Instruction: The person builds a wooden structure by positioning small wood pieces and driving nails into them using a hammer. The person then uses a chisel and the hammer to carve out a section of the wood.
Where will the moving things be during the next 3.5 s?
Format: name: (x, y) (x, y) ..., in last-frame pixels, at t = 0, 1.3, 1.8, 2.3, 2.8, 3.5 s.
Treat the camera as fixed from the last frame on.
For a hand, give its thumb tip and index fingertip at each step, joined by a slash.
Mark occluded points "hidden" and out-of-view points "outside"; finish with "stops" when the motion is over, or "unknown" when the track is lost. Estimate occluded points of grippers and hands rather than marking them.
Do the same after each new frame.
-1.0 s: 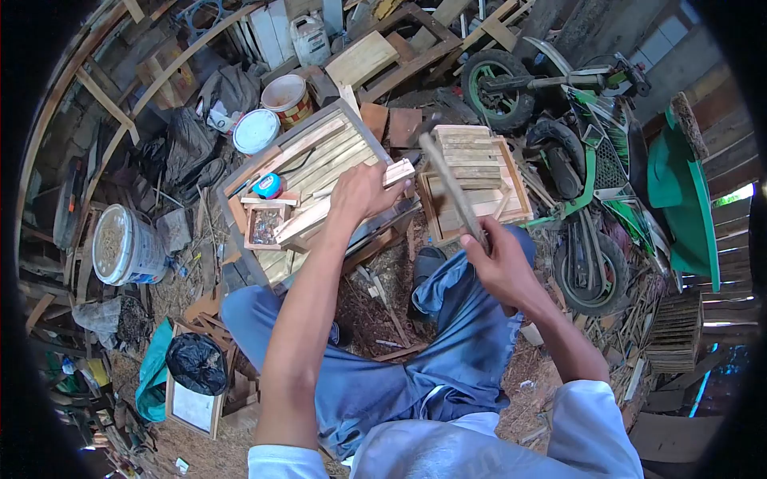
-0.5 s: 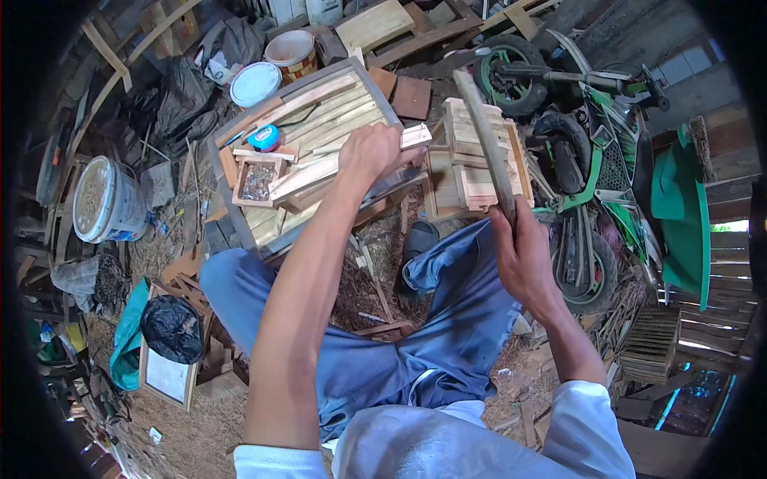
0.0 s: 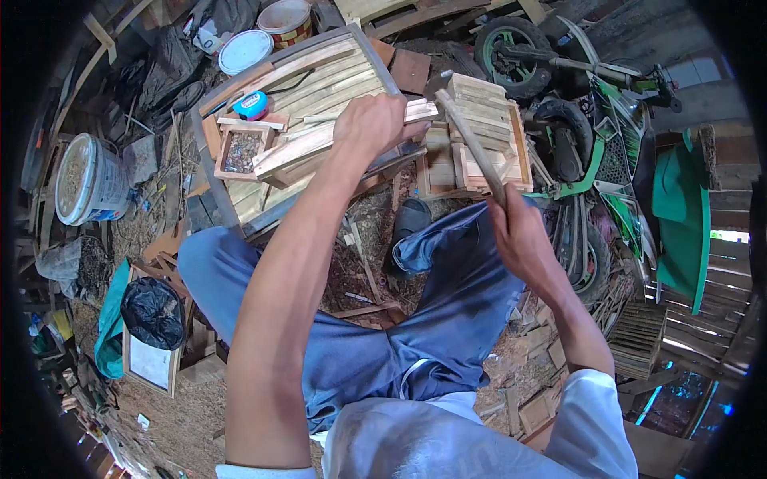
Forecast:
hammer with wooden handle: (469, 137) (513, 117) (474, 133) (528, 97) (474, 141) (451, 144)
right hand: (494, 199)/(500, 200) (507, 196)/(513, 196) (506, 197)/(508, 195) (514, 192)/(518, 194) (501, 208)/(503, 204) (441, 205)/(446, 208)

